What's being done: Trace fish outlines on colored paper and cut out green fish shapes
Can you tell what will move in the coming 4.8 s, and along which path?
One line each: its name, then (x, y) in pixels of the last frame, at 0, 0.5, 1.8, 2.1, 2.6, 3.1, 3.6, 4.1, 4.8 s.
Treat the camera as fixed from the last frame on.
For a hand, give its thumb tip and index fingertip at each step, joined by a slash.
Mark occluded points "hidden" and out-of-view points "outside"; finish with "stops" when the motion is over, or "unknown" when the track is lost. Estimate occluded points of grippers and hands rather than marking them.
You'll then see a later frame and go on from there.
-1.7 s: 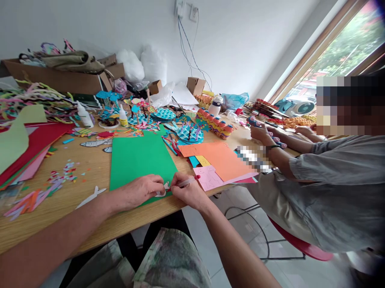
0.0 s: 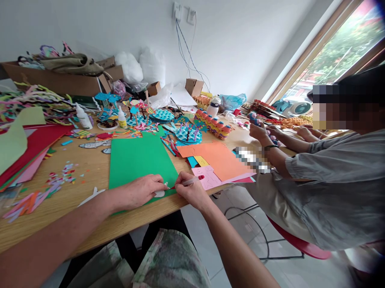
red and white pen: (188, 182) (189, 183) (184, 181) (185, 181) (185, 181) (185, 182) (185, 182) (184, 181) (181, 178)
right hand: (179, 187)/(178, 188) (179, 187)/(177, 188) (173, 185)/(173, 186) (175, 184)/(174, 185) (176, 182)/(175, 184) (176, 184)/(174, 185) (176, 184)/(174, 185) (174, 182)/(174, 183) (172, 183)/(170, 184)

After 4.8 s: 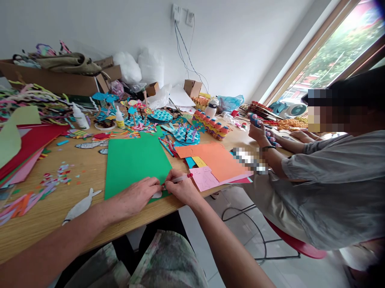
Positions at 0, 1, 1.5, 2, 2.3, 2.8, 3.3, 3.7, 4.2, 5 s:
red and white pen: (179, 179) (179, 180) (178, 179) (176, 180) (174, 180) (172, 179) (170, 179) (169, 179) stops
left hand: (152, 193)/(161, 196) (151, 197)/(163, 197) (150, 197)/(164, 196) (151, 197)/(164, 196) (151, 198)/(164, 195) (150, 202)/(164, 196) (149, 204)/(163, 197) (149, 204)/(162, 197) (149, 203)/(162, 196) (146, 204)/(160, 197)
right hand: (169, 184)/(167, 185) (169, 184)/(168, 185) (169, 184)/(167, 185) (167, 184)/(166, 186) (165, 183)/(164, 184) (164, 183)/(162, 184) (161, 185)/(159, 184) (160, 185)/(158, 186) (159, 185)/(158, 185) (156, 186)/(155, 187)

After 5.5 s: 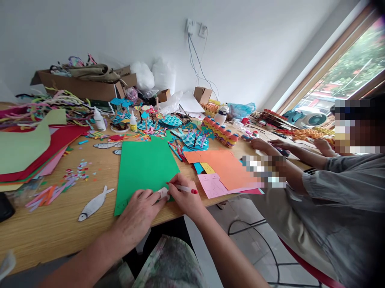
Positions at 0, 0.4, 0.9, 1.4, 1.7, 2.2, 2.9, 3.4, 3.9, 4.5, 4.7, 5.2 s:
red and white pen: (182, 188) (182, 192) (192, 195) (176, 191) (176, 190) (176, 190) (172, 192) (172, 194) (172, 196) stops
small white paper fish template: (163, 194) (165, 195) (163, 195) (158, 196) stops
left hand: (158, 206)/(167, 199) (159, 198)/(169, 202) (160, 184)/(165, 191) (159, 185)/(160, 193) (159, 185)/(160, 193) (159, 184)/(162, 193) (159, 187)/(165, 195) stops
right hand: (171, 185)/(170, 186) (172, 186)/(171, 189) (176, 191)/(176, 194) (165, 192)/(164, 191) (163, 192)/(164, 192) (162, 191)/(163, 192) (160, 194)/(160, 195) (160, 195)/(160, 197) (160, 196)/(159, 199) stops

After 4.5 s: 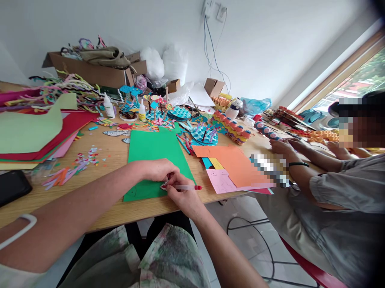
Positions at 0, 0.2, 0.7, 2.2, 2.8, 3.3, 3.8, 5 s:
red and white pen: (183, 188) (181, 188) (182, 189) (189, 193) (195, 192) (202, 189) (185, 189) (184, 191)
small white paper fish template: (164, 186) (164, 186) (164, 185) (173, 184) (115, 136) (112, 140) stops
left hand: (165, 180)/(169, 185) (166, 180)/(171, 185) (165, 180)/(171, 185) (171, 193)/(177, 182) (119, 135)/(117, 132) (156, 171)/(159, 176) (160, 178)/(163, 182) (158, 178)/(163, 182)
right hand: (169, 187)/(170, 188) (168, 187)/(167, 189) (169, 189)/(168, 190) (181, 185)/(179, 176) (183, 181)/(179, 177) (189, 180)/(186, 180) (173, 186)/(174, 189) (173, 187)/(172, 189)

